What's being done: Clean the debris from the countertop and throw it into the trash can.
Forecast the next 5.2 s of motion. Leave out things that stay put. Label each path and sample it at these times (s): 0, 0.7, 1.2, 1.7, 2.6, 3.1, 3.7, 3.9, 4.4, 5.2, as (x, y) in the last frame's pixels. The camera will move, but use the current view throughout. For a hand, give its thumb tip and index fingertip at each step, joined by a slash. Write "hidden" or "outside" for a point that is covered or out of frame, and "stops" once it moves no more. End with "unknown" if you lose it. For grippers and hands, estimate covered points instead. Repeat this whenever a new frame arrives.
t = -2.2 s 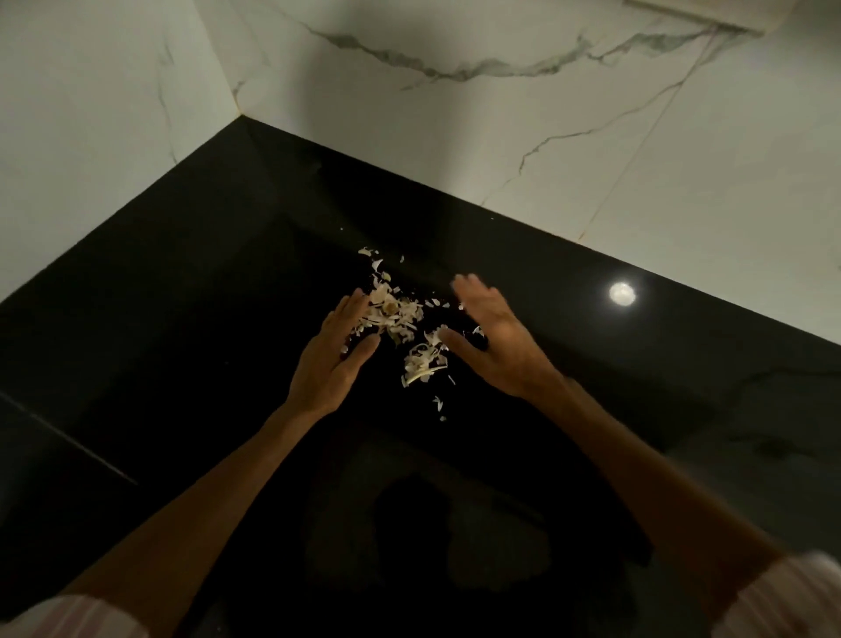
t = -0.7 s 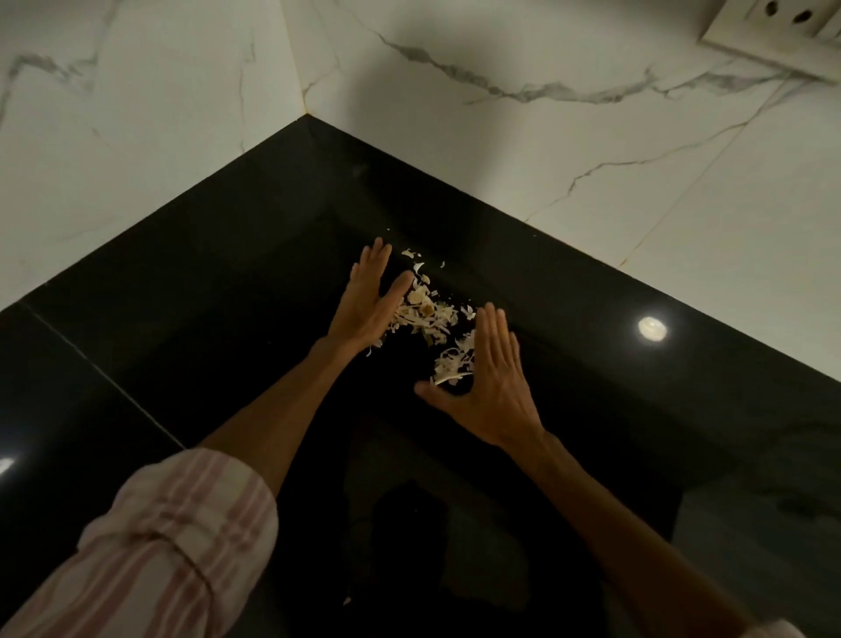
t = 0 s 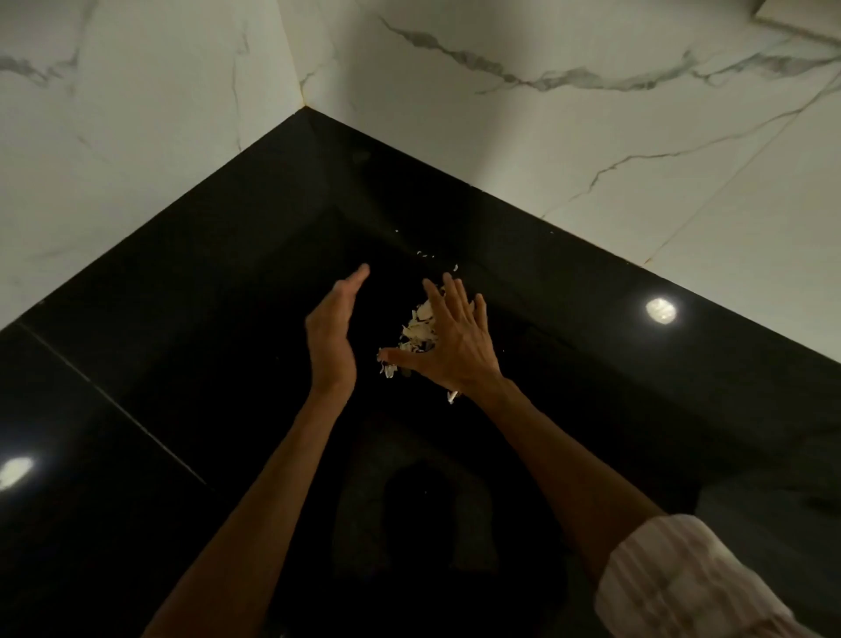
bunch of pale garlic peels: (419, 332) (442, 328) (443, 393) (407, 452) (353, 478) (354, 475) (357, 474) (360, 471) (363, 469) (387, 476)
left hand: (348, 288)/(368, 274) (343, 364)/(378, 344) (399, 381)/(448, 364) (391, 420)/(418, 396) (317, 446)/(347, 421) (317, 444)/(347, 420) (322, 444)/(351, 417) (322, 442)/(355, 414) (329, 441)/(358, 412) (358, 444)/(387, 414)
right hand: (382, 351)/(426, 277) (449, 332)/(435, 333) (444, 374)/(426, 392) (422, 449)/(424, 413) (399, 368)/(419, 325) (408, 365)/(410, 359) (409, 398)/(432, 340) (415, 398)/(420, 355) (449, 396)/(438, 378) (377, 448)/(373, 441)

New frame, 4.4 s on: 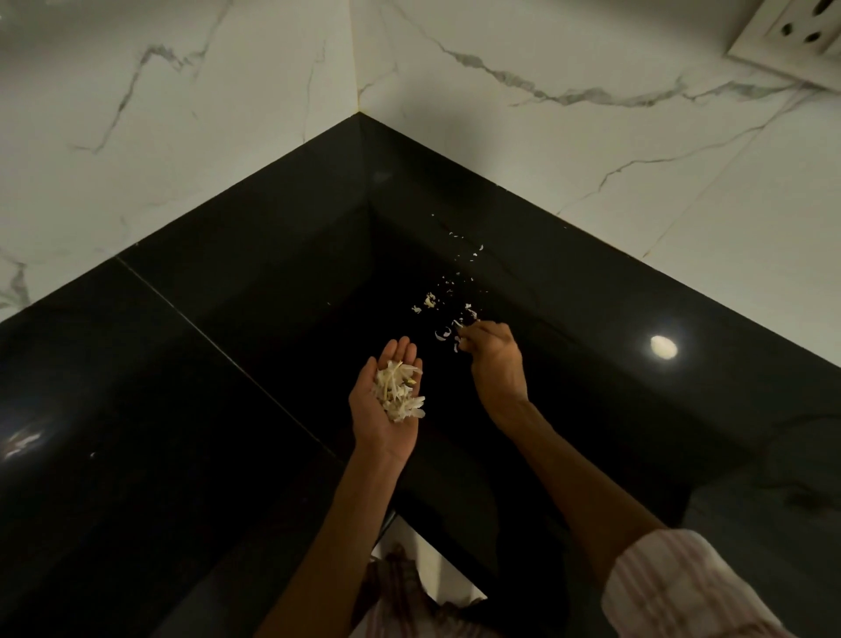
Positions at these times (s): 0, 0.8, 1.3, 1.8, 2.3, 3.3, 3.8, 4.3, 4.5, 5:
bunch of pale garlic peels: (398, 391) (418, 394) (422, 389) (432, 389) (432, 394) (426, 466) (379, 566) outside outside outside
left hand: (375, 361)/(399, 342) (398, 365)/(422, 346) (406, 359)/(427, 343) (422, 364)/(451, 351) (427, 376)/(456, 360) (437, 509)/(461, 477) outside/(401, 635) outside outside outside
right hand: (472, 343)/(463, 329) (417, 361)/(414, 357) (445, 361)/(435, 347) (472, 360)/(463, 344) (473, 372)/(458, 351) (494, 504)/(456, 484) outside outside outside outside

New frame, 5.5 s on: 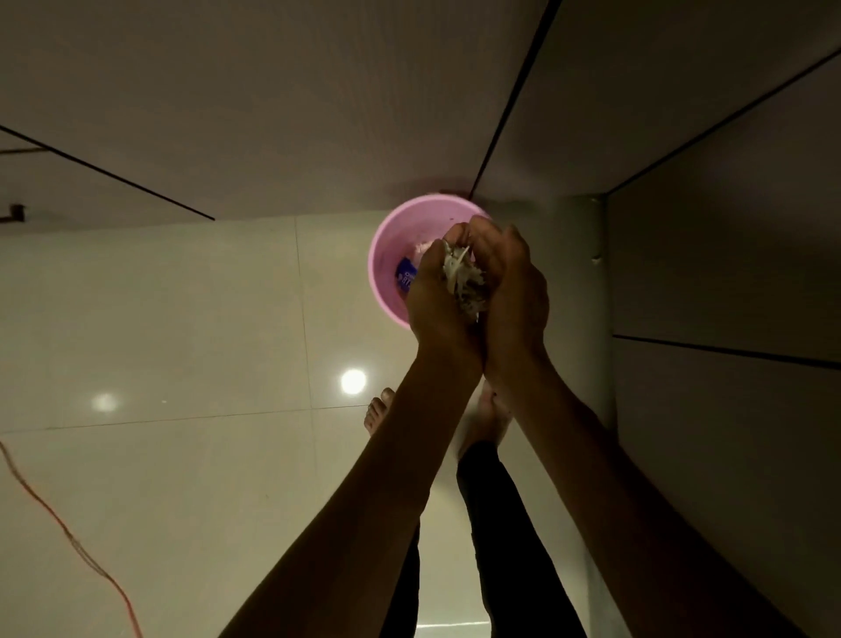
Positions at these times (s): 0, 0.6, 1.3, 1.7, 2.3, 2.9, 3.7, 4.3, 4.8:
bunch of pale garlic peels: (464, 278) (428, 246) (434, 258) (434, 258) (434, 258) (434, 258) hidden hidden hidden
left hand: (447, 249)/(455, 248) (412, 228)/(432, 235) (419, 267)/(420, 251) (439, 253)/(451, 249) unknown
right hand: (490, 235)/(471, 232) (440, 229)/(425, 230) (440, 238)/(434, 246) (466, 230)/(446, 239) unknown

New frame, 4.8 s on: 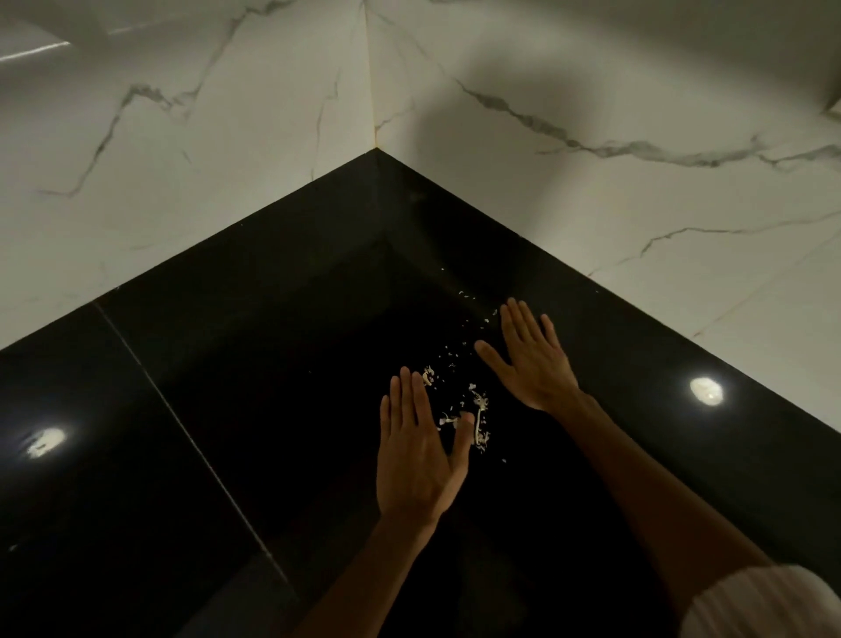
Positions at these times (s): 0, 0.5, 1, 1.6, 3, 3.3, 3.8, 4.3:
small garlic peel scraps: (467, 406) (467, 406) (467, 406) (463, 397) (465, 402) (465, 402) (468, 412) (467, 426)
left hand: (468, 410)/(410, 367) (468, 407)/(410, 362) (468, 405)/(412, 362) (468, 404)/(412, 362) (467, 409)/(412, 367) (461, 408)/(412, 368) (451, 390)/(429, 351) (421, 445)/(404, 402)
right hand: (481, 347)/(503, 307) (470, 295)/(471, 273) (459, 256)/(450, 254) (471, 314)/(448, 316) (470, 337)/(463, 305) (445, 336)/(436, 315) (549, 443)/(570, 402) (523, 437)/(542, 394)

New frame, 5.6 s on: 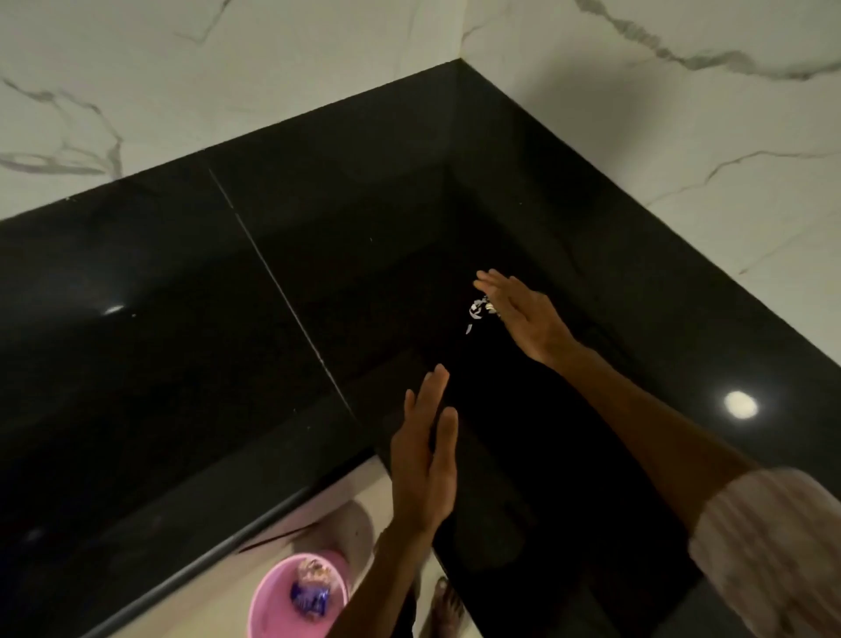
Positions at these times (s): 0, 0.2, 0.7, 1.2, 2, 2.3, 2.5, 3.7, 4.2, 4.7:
small garlic peel scraps: (484, 308) (503, 309) (497, 316) (492, 321) (496, 385) (489, 398) (496, 407) (463, 452) (466, 464) (451, 481)
left hand: (451, 409)/(445, 372) (463, 421)/(443, 378) (460, 419)/(442, 377) (437, 437)/(429, 399) (357, 526)/(368, 476) (365, 528)/(378, 484) (372, 533)/(380, 491) (372, 523)/(384, 481) (366, 524)/(378, 490) (367, 519)/(381, 483)
right hand: (491, 297)/(478, 283) (441, 348)/(440, 307) (480, 286)/(480, 261) (493, 309)/(473, 311) (502, 330)/(492, 298) (510, 411)/(482, 382) (542, 362)/(516, 346) (475, 470)/(460, 418) (498, 477)/(505, 420) (473, 469)/(473, 412)

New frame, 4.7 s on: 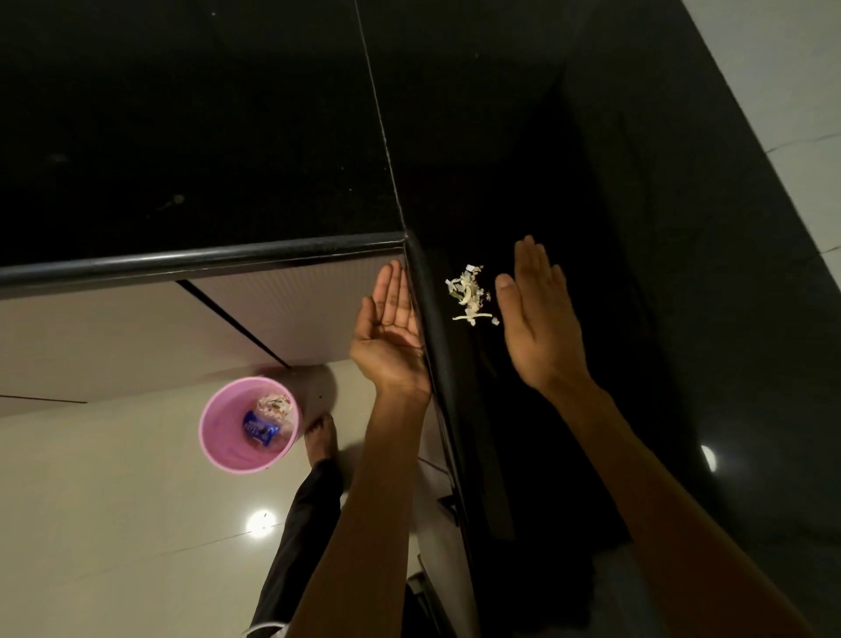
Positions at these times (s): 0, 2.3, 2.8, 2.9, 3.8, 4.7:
small garlic peel scraps: (469, 293) (406, 324) stops
right hand: (502, 278)/(518, 242) (496, 330)/(541, 291) (553, 289)/(584, 258) (562, 290)/(612, 263) (612, 269)/(652, 252) (416, 209)/(400, 175)

